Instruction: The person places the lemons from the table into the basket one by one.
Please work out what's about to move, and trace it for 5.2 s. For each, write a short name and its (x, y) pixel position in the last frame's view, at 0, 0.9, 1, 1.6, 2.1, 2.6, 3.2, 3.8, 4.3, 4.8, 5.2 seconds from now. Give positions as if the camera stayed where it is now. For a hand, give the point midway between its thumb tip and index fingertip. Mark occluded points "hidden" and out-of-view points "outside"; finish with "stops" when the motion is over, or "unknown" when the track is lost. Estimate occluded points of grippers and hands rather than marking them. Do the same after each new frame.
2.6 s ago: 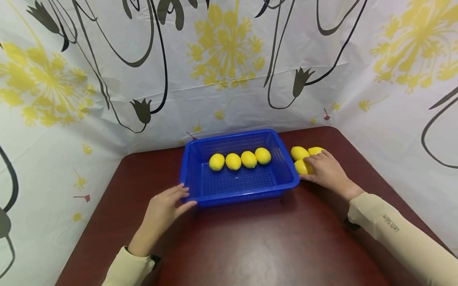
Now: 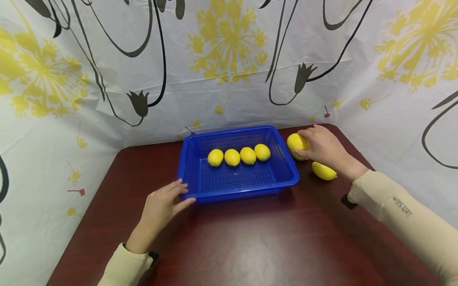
yellow lemon: (298, 143) (277, 138) (273, 137) (251, 129) (229, 125) (212, 131) (211, 154) (209, 159) (212, 167) (221, 186) (221, 186)
right hand: (300, 144) (278, 139) (276, 138) (251, 130) (229, 126) (212, 132) (211, 155) (209, 161) (208, 163) (211, 169) (213, 167)

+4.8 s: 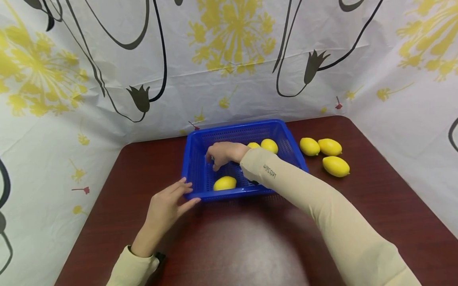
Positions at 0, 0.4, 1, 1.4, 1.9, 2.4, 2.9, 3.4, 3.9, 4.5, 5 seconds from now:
right hand: (215, 167) (217, 165) (227, 148) (235, 146) (256, 148) (283, 144) (297, 131) (313, 118) (312, 140) (311, 147) (312, 148)

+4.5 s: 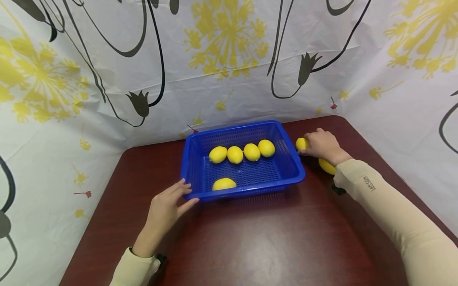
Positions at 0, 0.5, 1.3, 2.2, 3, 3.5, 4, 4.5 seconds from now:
yellow lemon: (305, 145) (304, 145) (304, 137) (297, 110) (259, 97) (245, 107) (241, 124) (241, 137)
right hand: (307, 147) (307, 147) (309, 138) (302, 115) (262, 100) (248, 110) (245, 128) (247, 137)

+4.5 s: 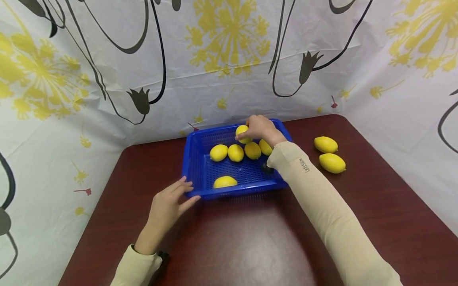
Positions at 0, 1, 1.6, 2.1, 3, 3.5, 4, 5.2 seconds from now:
yellow lemon: (244, 134) (240, 142) (239, 145) (237, 148) (237, 151) stops
right hand: (248, 136) (242, 145) (239, 146) (238, 150) (237, 154) (237, 156) (237, 156) (240, 130)

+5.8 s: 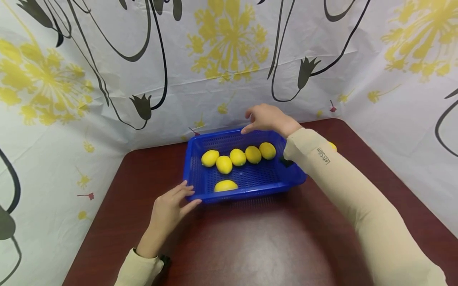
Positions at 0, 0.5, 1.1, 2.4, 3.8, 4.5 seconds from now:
right hand: (248, 125) (270, 108) (301, 107) (321, 139) (326, 146) (327, 146)

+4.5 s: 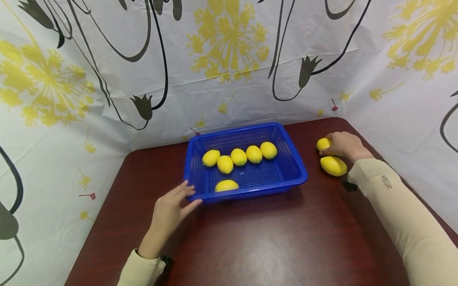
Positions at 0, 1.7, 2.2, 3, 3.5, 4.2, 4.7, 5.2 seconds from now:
yellow lemon: (326, 146) (335, 126) (329, 122) (310, 119) (296, 119) (271, 122) (254, 127) (245, 136)
right hand: (328, 145) (337, 129) (331, 127) (313, 124) (301, 124) (275, 127) (257, 132) (249, 141)

